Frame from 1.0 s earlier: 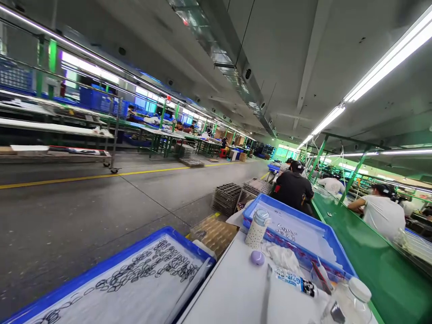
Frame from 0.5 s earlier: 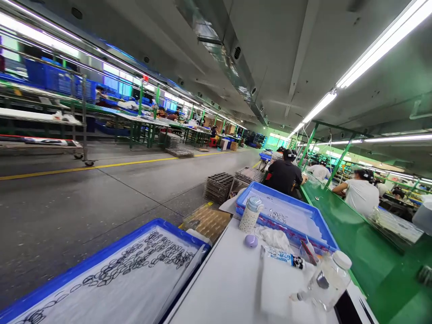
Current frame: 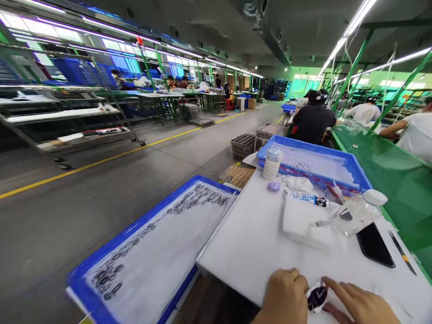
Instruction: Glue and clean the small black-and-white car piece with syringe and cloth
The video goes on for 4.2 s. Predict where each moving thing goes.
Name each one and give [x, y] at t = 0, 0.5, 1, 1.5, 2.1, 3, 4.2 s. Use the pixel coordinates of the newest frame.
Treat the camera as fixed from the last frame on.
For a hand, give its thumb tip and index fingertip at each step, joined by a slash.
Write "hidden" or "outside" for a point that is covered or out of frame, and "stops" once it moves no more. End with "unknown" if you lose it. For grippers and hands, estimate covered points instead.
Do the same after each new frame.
small black-and-white car piece: [317, 296] [320, 301] [329, 307] [327, 304] [327, 305] [327, 312] [327, 311]
clear glue syringe: [325, 222] [339, 245] [359, 280] outside outside [389, 270] [318, 217]
black and yellow tweezers: [402, 252] [402, 252] [402, 252] [402, 252] [402, 252] [402, 252] outside
left hand: [303, 301]/[308, 294] [320, 323]/[326, 291] [324, 319]/[331, 297] [326, 313]/[328, 298] [326, 313]/[328, 298] [323, 322]/[329, 298] outside/[331, 299]

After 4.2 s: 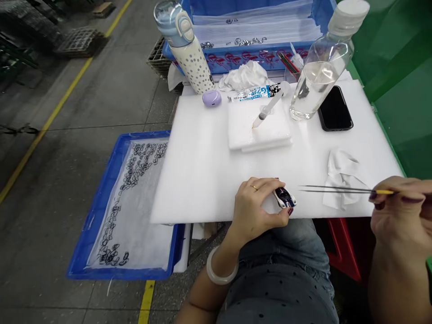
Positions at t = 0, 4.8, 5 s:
small black-and-white car piece: [284, 198] [277, 185] [277, 185]
black and yellow tweezers: [354, 190] hidden [379, 133]
small white wiping cloth: [343, 178] [330, 59] [404, 54]
left hand: [284, 208]/[288, 188] [242, 193]/[245, 191] [264, 195]/[265, 188]
right hand: [401, 191]/[398, 192] [376, 3]/[371, 11] outside

